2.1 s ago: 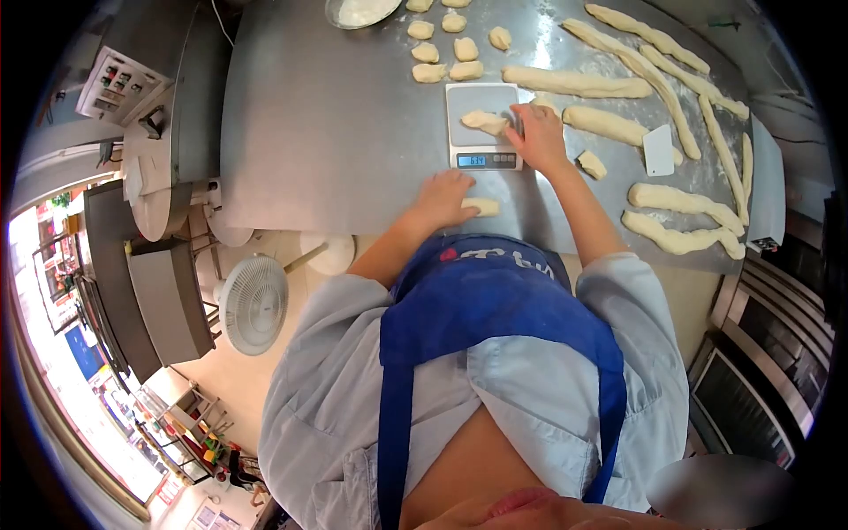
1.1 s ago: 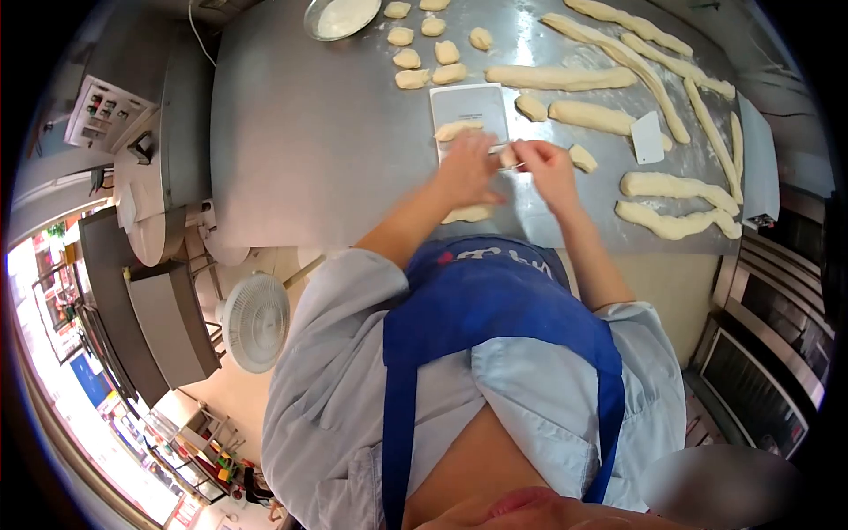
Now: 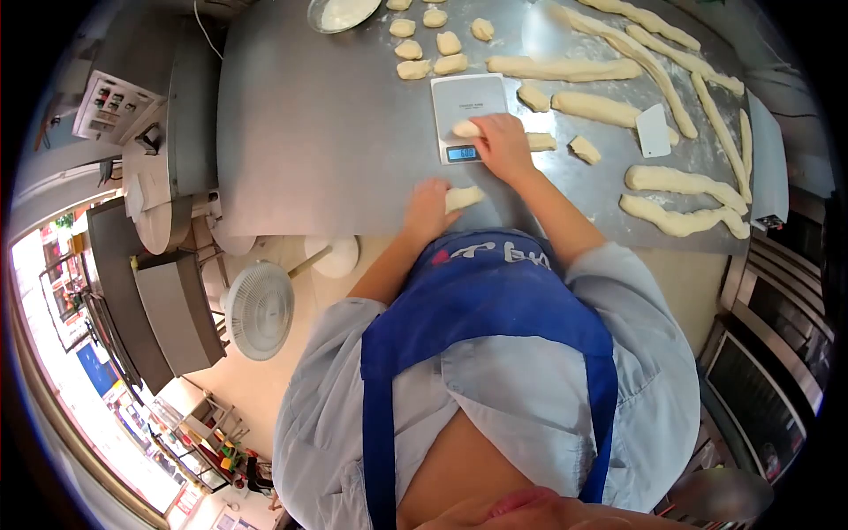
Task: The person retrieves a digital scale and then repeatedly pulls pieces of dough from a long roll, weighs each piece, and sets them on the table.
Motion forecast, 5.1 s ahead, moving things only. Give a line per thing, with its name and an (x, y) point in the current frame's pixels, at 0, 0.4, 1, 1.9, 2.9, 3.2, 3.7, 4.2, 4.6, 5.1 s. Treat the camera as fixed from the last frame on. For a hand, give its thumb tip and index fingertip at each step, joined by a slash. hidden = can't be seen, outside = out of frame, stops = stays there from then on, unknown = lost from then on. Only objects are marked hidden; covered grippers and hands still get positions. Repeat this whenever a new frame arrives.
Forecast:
slender dough piece: (468, 129) (536, 174) stops
short dough roll end: (462, 199) (479, 193) (467, 192) (452, 190) (459, 193) (460, 194) (478, 192) (466, 209) (468, 159) (461, 118)
small oval dough piece: hidden hidden hidden (474, 119) (474, 119) (467, 118) (569, 175) stops
tapered dough piece: hidden hidden hidden hidden (446, 178) (463, 146) (486, 103) (486, 103) (484, 102) outside
left hand: (460, 210)/(451, 188) (479, 196)/(476, 186) (482, 197)/(472, 197) (458, 194)/(452, 183) (466, 204)/(465, 192) (464, 202)/(460, 186) (482, 201)/(483, 189) (475, 221)/(479, 199) (476, 167)/(474, 152) (418, 127)/(410, 112)
right hand: (477, 138)/(474, 122) (496, 199)/(489, 172) (489, 185)/(493, 182) (463, 199)/(453, 181) (442, 188)/(434, 158) (471, 123)/(468, 105) (565, 188)/(570, 178) (472, 211)/(470, 204) (491, 116)/(493, 98) outside

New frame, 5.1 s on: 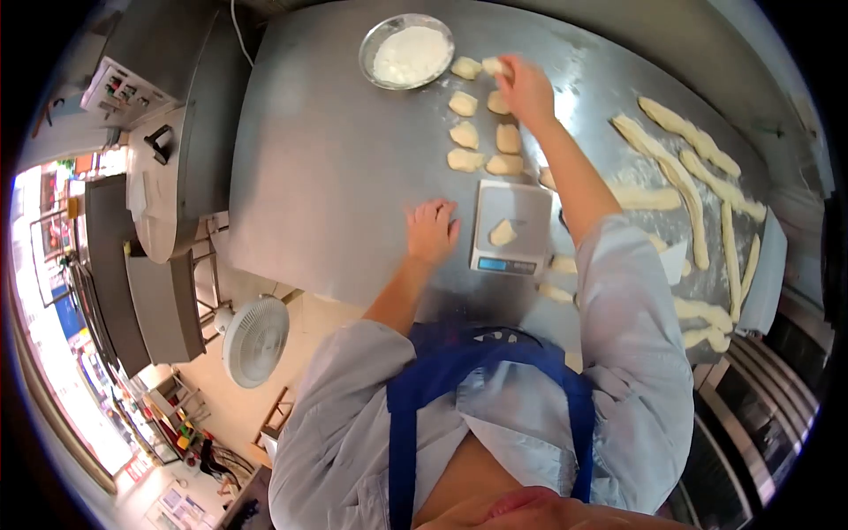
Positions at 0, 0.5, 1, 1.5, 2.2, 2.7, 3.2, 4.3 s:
slender dough piece: (555, 293) (555, 293) (555, 293) (555, 293) (581, 215) (501, 17) (492, 19) (492, 19)
rectangular dough piece: (564, 265) (564, 265) (564, 265) (565, 264) (576, 220) (514, 24) (508, 31) hidden
tapered dough piece: (496, 65) (487, 41) stops
right hand: (501, 76)/(503, 61) (423, 58)/(424, 58) (569, 43)/(566, 47) (570, 282)/(578, 269) (573, 225)/(583, 216) (501, 6)/(508, 16) (507, 19)/(512, 22) (582, 308)/(590, 303)

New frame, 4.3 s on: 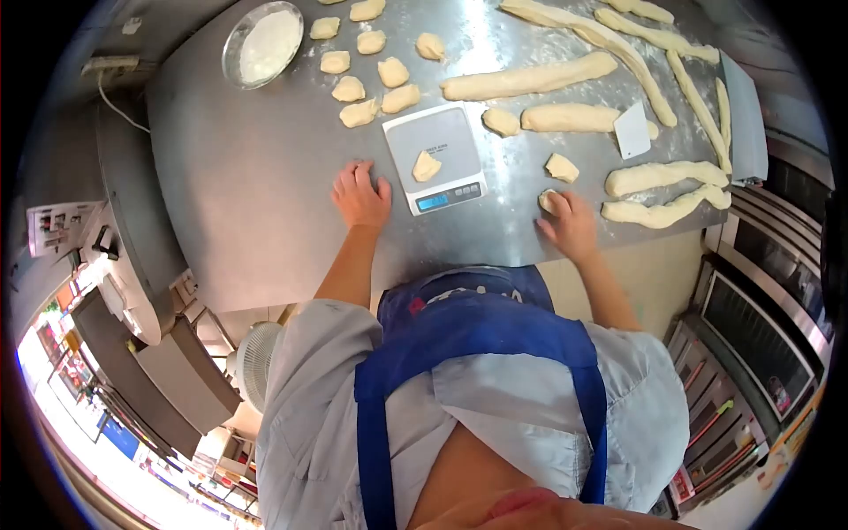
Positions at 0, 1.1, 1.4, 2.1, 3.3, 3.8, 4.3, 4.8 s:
long dough roll: (533, 81) (533, 81) (521, 81) (566, 112) (434, 228) (440, 232) (423, 237) (462, 240)
small oval dough piece: (549, 201) (601, 208) (613, 210) (613, 210) (613, 210) hidden hidden hidden
left hand: (380, 179)/(370, 164) (383, 179)/(374, 161) (380, 175)/(369, 160) (467, 68)/(484, 70) (399, 255)/(391, 239) (361, 269)/(351, 250) (352, 275)/(329, 264) (378, 241)/(392, 235)
right hand: (547, 210)/(554, 202) (495, 20)/(501, 6) (594, 69)/(592, 52) (647, 160)/(664, 154) (464, 244)/(454, 225) (529, 232)/(529, 211) (508, 244)/(511, 219) (399, 282)/(388, 263)

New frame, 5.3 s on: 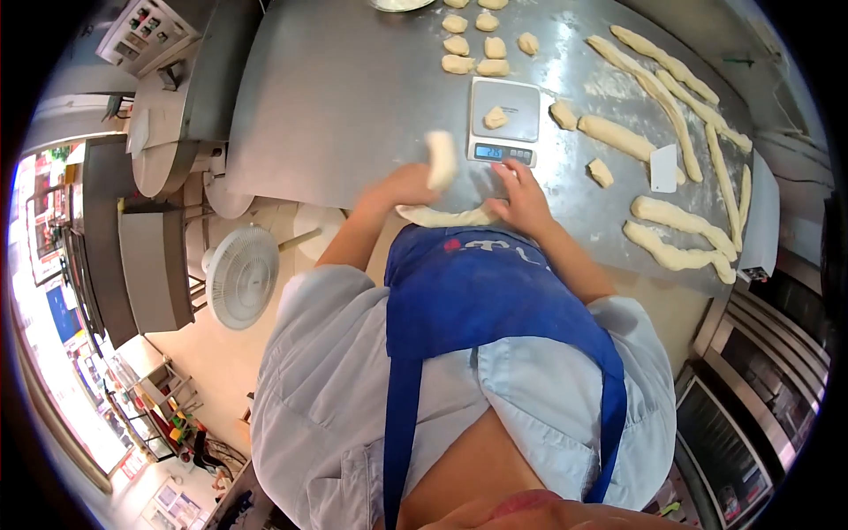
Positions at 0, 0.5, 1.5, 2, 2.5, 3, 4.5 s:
long dough roll: (444, 216) (458, 212) (452, 203) (459, 205) (455, 212) (468, 211) (476, 207)
small dough piece: hidden hidden (493, 184) (504, 145) (514, 107) stops
left hand: (436, 195)/(440, 185) (470, 208)/(469, 193) (484, 192)/(480, 184) (481, 192)/(478, 169) (482, 210)/(473, 189) (487, 215)/(485, 193) (510, 157)/(507, 124)
right hand: (492, 202)/(495, 169) (510, 212)/(508, 201) (492, 191)/(499, 188) (494, 124)/(496, 106) (496, 200)/(500, 189) (513, 124)/(507, 108) (552, 172)/(546, 171)

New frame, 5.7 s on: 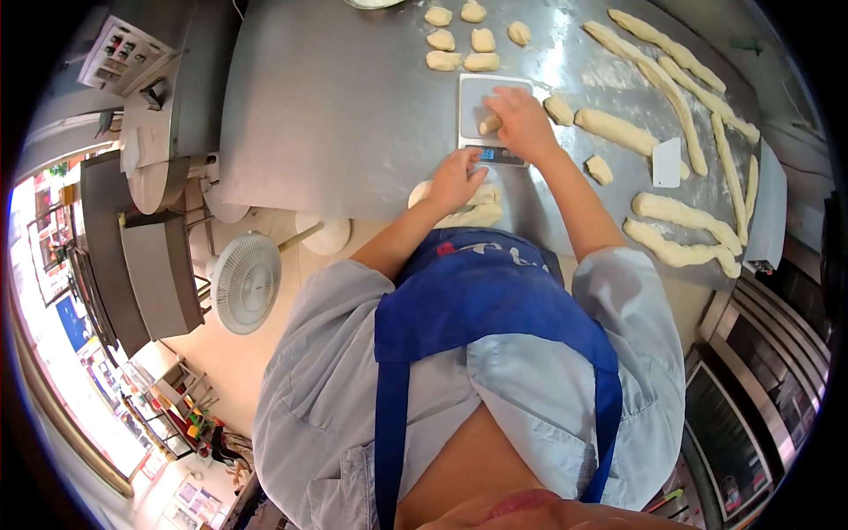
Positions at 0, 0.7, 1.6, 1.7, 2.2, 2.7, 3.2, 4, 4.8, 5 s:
short dough roll end: (489, 125) (477, 148) (457, 171) (455, 173) (444, 185) (452, 183) (484, 142) (517, 65) stops
left hand: (485, 173)/(479, 156) (467, 139)/(481, 133) (479, 215)/(482, 183) (481, 208)/(481, 187) (445, 183)/(443, 175) (451, 172)/(461, 167) (503, 171)/(477, 126) (465, 206)/(462, 181) (491, 216)/(483, 203) (505, 207)/(508, 200)
right hand: (506, 114)/(501, 101) (499, 144)/(504, 135) (474, 206)/(477, 200) (477, 202)/(480, 199) (517, 178)/(518, 186) (492, 178)/(504, 159) (486, 134)/(490, 125) (527, 41)/(537, 30) (495, 201)/(497, 191) (495, 196)/(506, 185)

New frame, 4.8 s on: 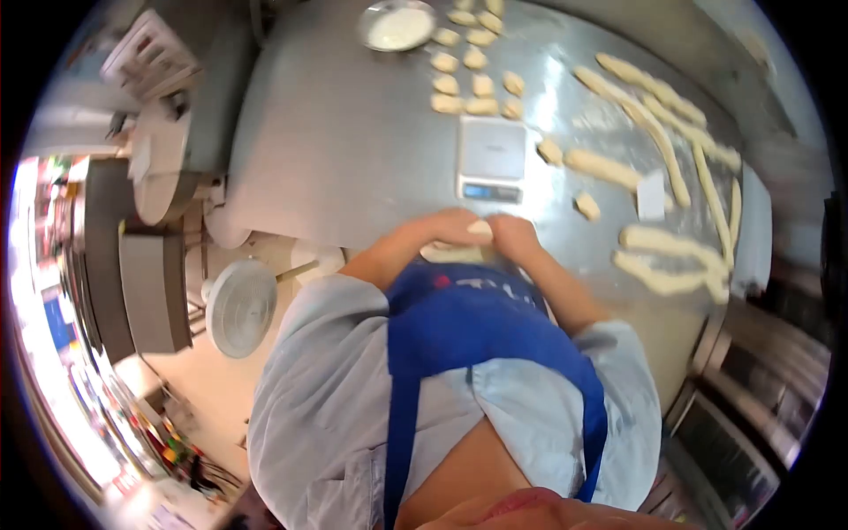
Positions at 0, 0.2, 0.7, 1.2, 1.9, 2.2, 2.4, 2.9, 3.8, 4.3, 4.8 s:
long dough roll: (453, 248) (466, 246) (467, 252) (464, 247) (454, 248) (449, 246) (461, 251) (438, 227) (448, 228) (440, 229) (462, 247)
oblong dough piece: hidden hidden (488, 218) (492, 191) (495, 156) (495, 156) (495, 156) (488, 154) (523, 206) (543, 240) (543, 240)
left hand: (487, 248)/(479, 237) (500, 240)/(502, 235) (474, 225)/(470, 219) (450, 222)/(440, 205) (469, 246)/(471, 230) (479, 253)/(476, 248) (483, 240)/(475, 237) (495, 247)/(487, 217) (526, 248)/(523, 240) (511, 238)/(509, 206) (468, 230)/(465, 207)
right hand: (490, 235)/(492, 225) (491, 230)/(501, 219) (479, 229)/(488, 221) (478, 183)/(464, 155) (483, 245)/(487, 238) (492, 246)/(492, 236) (500, 239)/(499, 234) (493, 143)/(498, 122) (532, 242)/(535, 246) (536, 214)/(531, 217) (486, 216)/(487, 206)

